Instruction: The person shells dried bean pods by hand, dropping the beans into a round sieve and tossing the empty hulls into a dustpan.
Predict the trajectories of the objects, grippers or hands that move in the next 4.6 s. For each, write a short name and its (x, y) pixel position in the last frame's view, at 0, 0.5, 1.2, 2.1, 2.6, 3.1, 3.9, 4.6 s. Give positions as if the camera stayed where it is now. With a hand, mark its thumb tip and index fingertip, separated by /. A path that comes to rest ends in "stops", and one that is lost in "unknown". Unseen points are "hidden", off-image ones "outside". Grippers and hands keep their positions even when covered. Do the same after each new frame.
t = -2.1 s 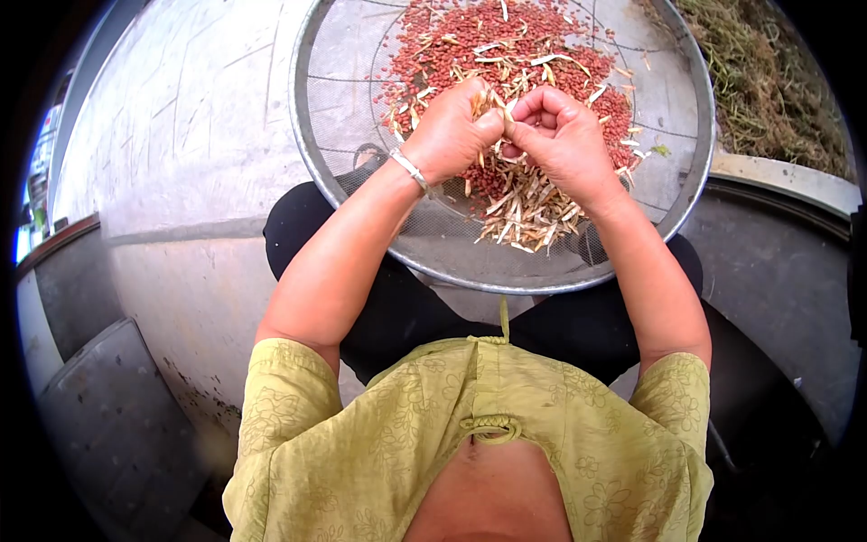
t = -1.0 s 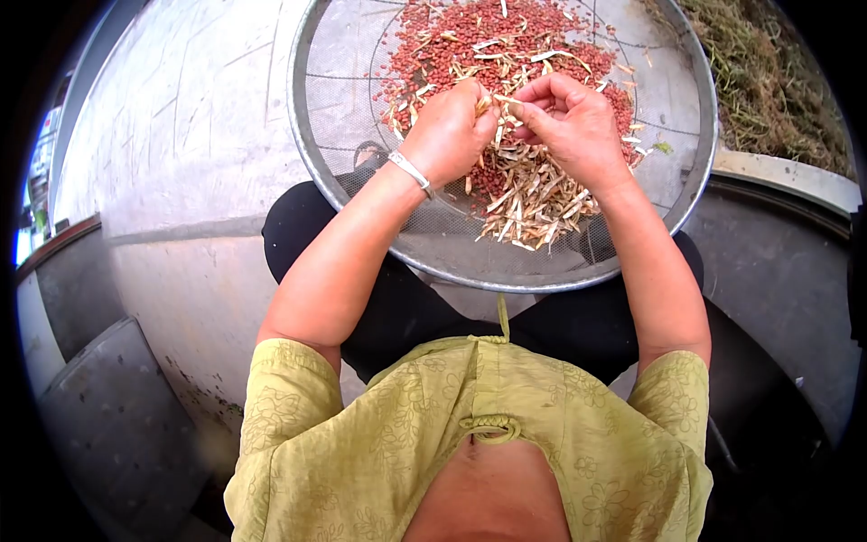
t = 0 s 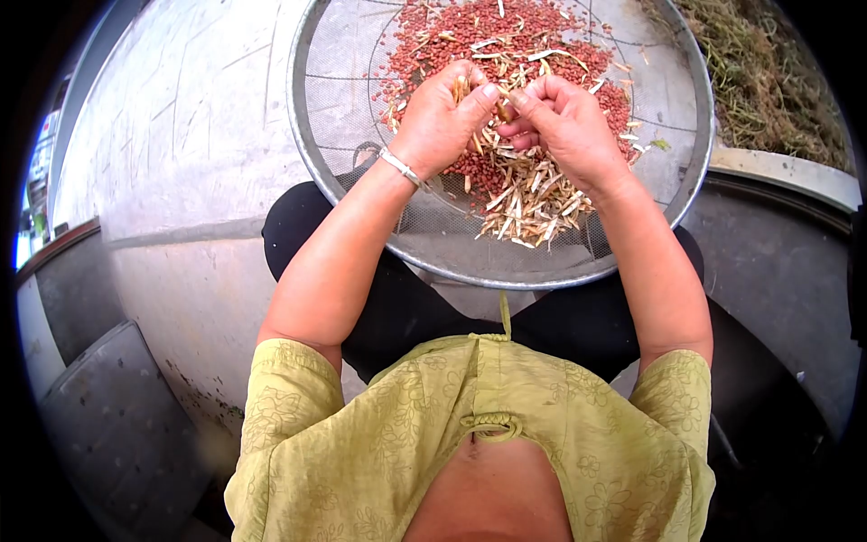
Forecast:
bunch of dried bean hulls: (467, 89) (449, 83) (442, 91) (495, 104) (684, 129) (712, 299) hidden hidden
left hand: (497, 87)/(489, 96) (469, 63)/(472, 84) (467, 72)/(475, 79) (476, 75)/(503, 87) (749, 238)/(713, 85) (708, 307)/(700, 150) (455, 103)/(466, 83) (460, 150)/(457, 120)
right hand: (514, 93)/(519, 105) (518, 90)/(512, 86) (525, 124)/(533, 129) (516, 79)/(489, 77) (655, 97)/(644, 73) (720, 304)/(725, 289) (721, 239)/(709, 227) (571, 128)/(565, 99)

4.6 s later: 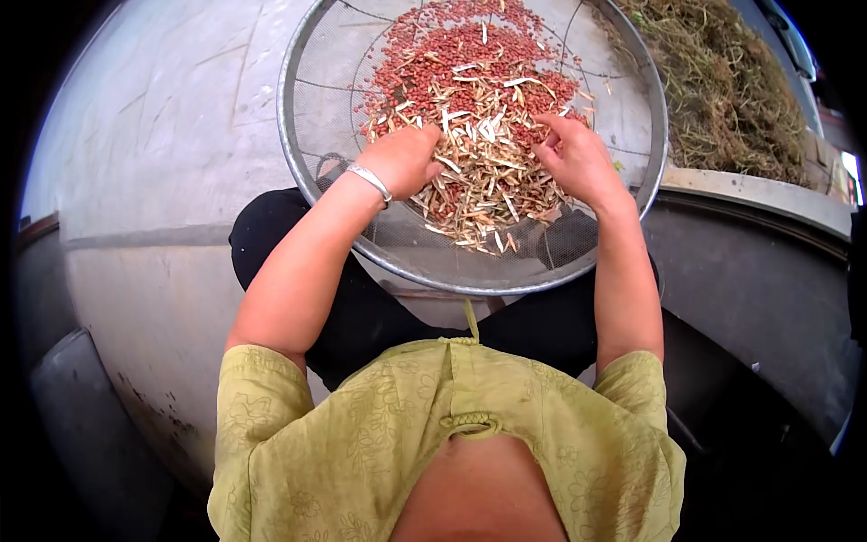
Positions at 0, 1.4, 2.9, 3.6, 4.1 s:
bunch of dried bean hulls: hidden (472, 146) (426, 134) (444, 129) (464, 139)
left hand: (437, 165)/(435, 137) (463, 106)/(498, 138) (442, 101)/(461, 117) (466, 117)/(478, 138) (471, 108)/(492, 132)
right hand: (540, 150)/(536, 124) (485, 147)/(476, 132) (555, 139)/(567, 142) (542, 119)/(550, 112) (524, 117)/(517, 123)

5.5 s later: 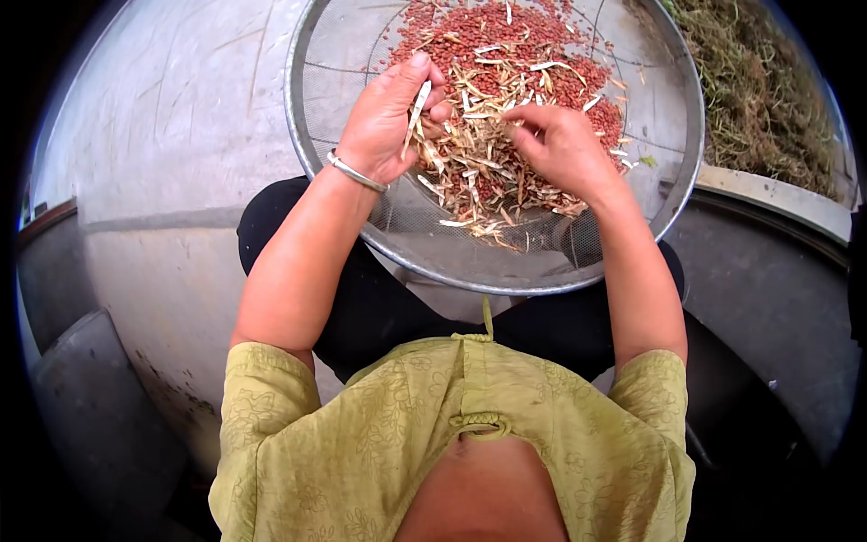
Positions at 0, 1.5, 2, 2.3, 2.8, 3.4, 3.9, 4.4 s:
bunch of dried bean hulls: (419, 115) (433, 115) (480, 132) (508, 152) (706, 224) hidden hidden hidden
left hand: (421, 54)/(439, 78) (428, 58)/(449, 76) (465, 64)/(486, 74) (547, 186)/(553, 117) (452, 81)/(422, 6) (456, 62)/(446, 40) (440, 66)/(444, 56) (450, 162)/(441, 130)
right hand: (514, 137)/(509, 120) (551, 76)/(494, 84) (516, 97)/(474, 90) (515, 110)/(481, 91) (737, 234)/(741, 217) (688, 331)/(674, 331) (717, 215)/(703, 200) (553, 217)/(562, 201)

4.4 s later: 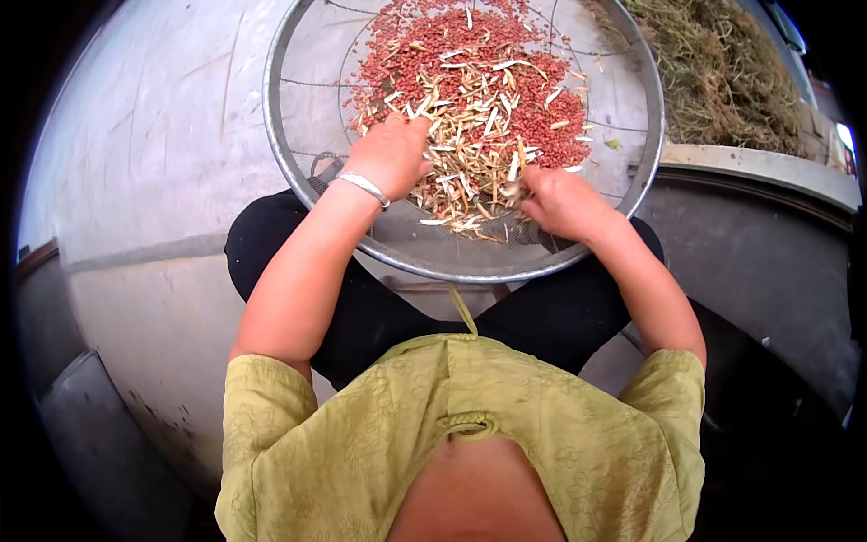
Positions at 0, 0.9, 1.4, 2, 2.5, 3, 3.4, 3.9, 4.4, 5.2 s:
bunch of dried bean hulls: hidden hidden (460, 113) (404, 81) (425, 95) (431, 95) (457, 129) (453, 131) (455, 145) (459, 141)
handful of dried bean pods: hidden hidden hidden (464, 201) (492, 124) (482, 131) (477, 141) (480, 132) (481, 141) (485, 143)
left hand: (425, 162)/(415, 134) (443, 149)/(443, 135) (467, 123)/(479, 115) (418, 90)/(434, 89) (437, 94)/(456, 94) (443, 93)/(464, 92) (463, 109)/(490, 111) (453, 95)/(485, 109) (465, 108)/(489, 121) (479, 121)/(476, 135)
right hand: (527, 204)/(534, 189) (494, 175)/(504, 166) (487, 109)/(472, 101) (463, 192)/(454, 188) (513, 103)/(487, 109) (496, 118)/(473, 120) (479, 120)/(469, 129) (492, 125)/(468, 115) (483, 130)/(473, 122) (492, 126)/(487, 126)

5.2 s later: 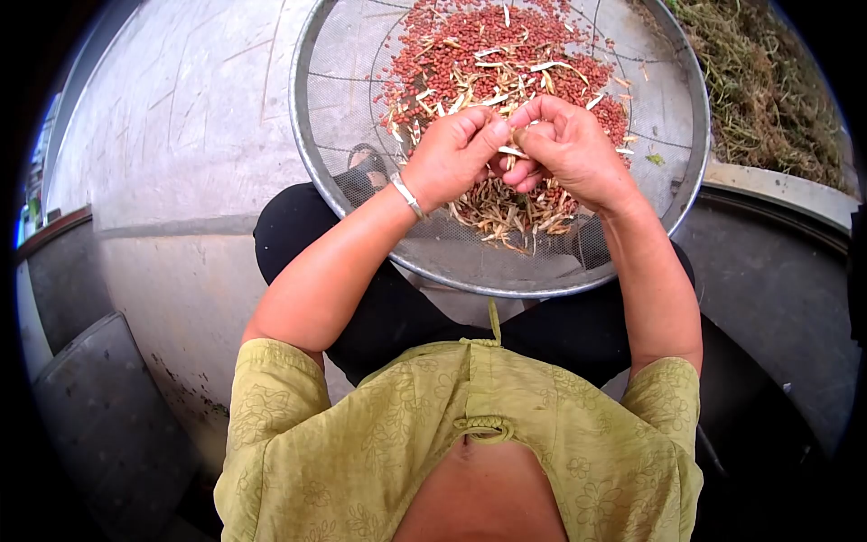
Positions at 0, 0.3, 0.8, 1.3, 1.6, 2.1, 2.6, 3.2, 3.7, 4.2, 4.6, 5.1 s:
bunch of dried bean hulls: (485, 146) (486, 129) (471, 163) (449, 126) (423, 108) (390, 96) (388, 98) (425, 117) (489, 120) (478, 129) stops
handful of dried bean pods: hidden hidden hidden hidden hidden hidden (550, 192) (559, 169) (530, 159) (522, 147) stops
left hand: (507, 127)/(504, 141) (503, 133)/(497, 138) (462, 98)/(504, 129) (445, 80)/(460, 118) (417, 68)/(433, 102) (384, 60)/(413, 69) (383, 59)/(416, 67) (431, 74)/(460, 89) (509, 127)/(505, 140) (512, 137)/(503, 144) (517, 142)/(509, 141) (514, 132)/(507, 142)
right hand: (520, 133)/(515, 132) (515, 137)/(513, 134) (496, 155)/(492, 145) (608, 124)/(607, 114) (599, 111)/(602, 111) (469, 186)/(450, 144) (557, 177)/(560, 174) (571, 145)/(551, 144) (530, 146)/(522, 142) (524, 137)/(515, 123) (523, 125)/(528, 136) (522, 114)/(519, 117)

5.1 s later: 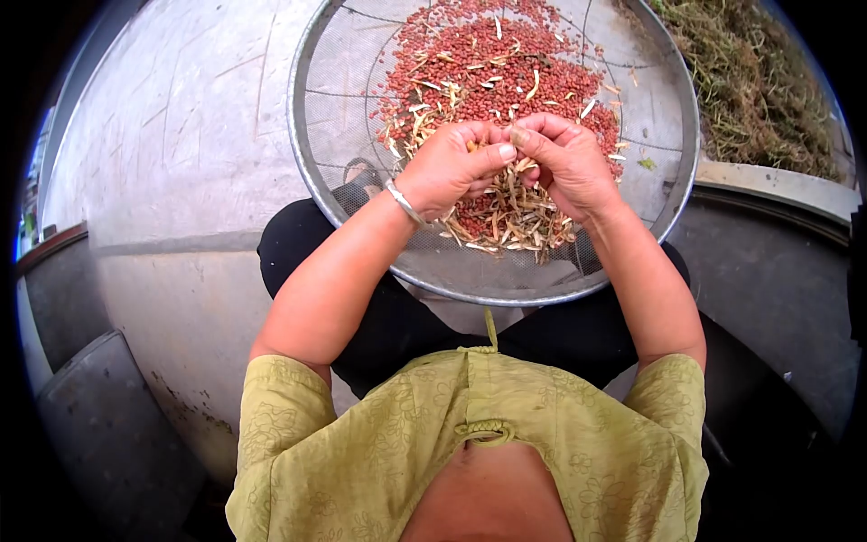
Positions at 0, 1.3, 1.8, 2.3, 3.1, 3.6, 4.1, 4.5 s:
bunch of dried bean hulls: (474, 146) (469, 130) (470, 134) (474, 130) (476, 122) (447, 122) (433, 108) (453, 118)
handful of dried bean pods: (522, 160) (507, 138) (512, 142) (515, 142) (509, 141) hidden hidden hidden
tan dried bean pod: hidden hidden hidden hidden hidden hidden (511, 231) (514, 206)
left hand: (511, 147)/(504, 156) (499, 129)/(489, 136) (503, 135)/(491, 137) (503, 127)/(489, 125) (496, 122)/(489, 122) (445, 90)/(461, 101) (443, 92)/(450, 104) (463, 109)/(477, 123)
right hand: (518, 129)/(515, 131) (510, 121)/(506, 127) (519, 123)/(516, 125) (516, 140)/(516, 137) (511, 128)/(510, 133) (548, 179)/(544, 143) (531, 250)/(507, 215) (513, 212)/(507, 208)

